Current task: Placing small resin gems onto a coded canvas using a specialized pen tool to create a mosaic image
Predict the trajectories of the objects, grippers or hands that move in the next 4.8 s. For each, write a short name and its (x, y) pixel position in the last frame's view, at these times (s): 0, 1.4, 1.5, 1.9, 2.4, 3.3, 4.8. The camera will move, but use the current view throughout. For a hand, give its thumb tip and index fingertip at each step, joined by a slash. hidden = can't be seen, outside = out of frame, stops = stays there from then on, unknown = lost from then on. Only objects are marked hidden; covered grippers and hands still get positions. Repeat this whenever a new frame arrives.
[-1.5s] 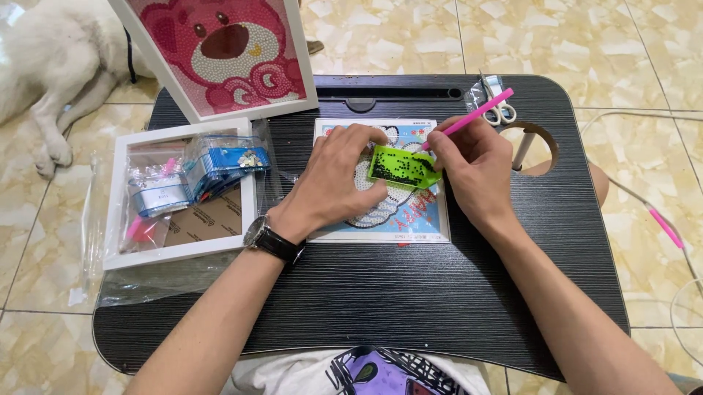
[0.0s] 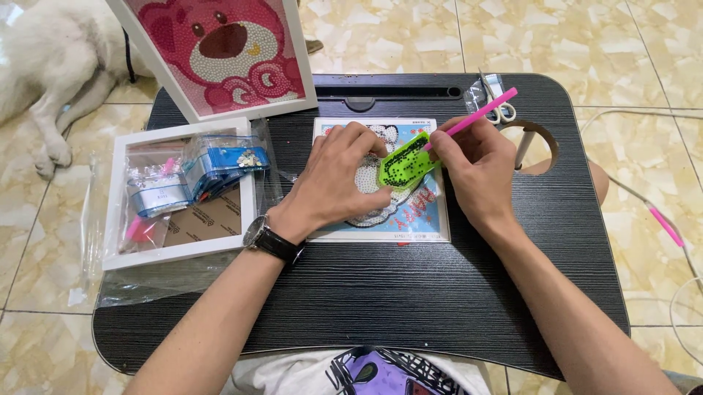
green tray of black gems: (408, 163) (403, 156) (402, 156) (408, 153) (416, 147) (410, 152) (410, 151)
pink applicator pen: (470, 118) (471, 145) (473, 146) (475, 147) (483, 148) (474, 150) (476, 150)
left hand: (399, 194)/(383, 158) (400, 177)/(385, 140) (401, 177)/(386, 140) (400, 179)/(388, 141) (404, 184)/(385, 141) (406, 188)/(386, 143) (404, 190)/(386, 144)
right hand: (431, 134)/(435, 127) (435, 136)/(437, 125) (432, 141)/(437, 129) (441, 141)/(443, 128) (453, 138)/(452, 130) (444, 141)/(443, 135) (448, 139)/(444, 135)

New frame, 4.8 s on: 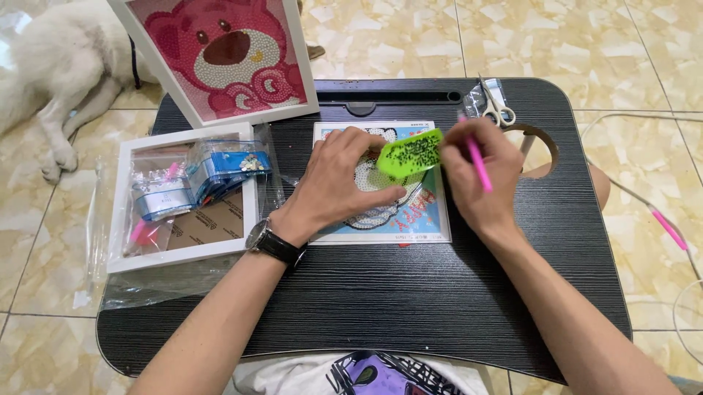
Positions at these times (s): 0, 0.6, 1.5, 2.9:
green tray of black gems: (411, 155) (403, 162) (397, 167) (397, 166)
pink applicator pen: (476, 154) (465, 159) (482, 129) (462, 120)
right hand: (448, 143)/(444, 139) (439, 152)/(436, 146) (454, 133)/(446, 123) (431, 141)/(426, 143)

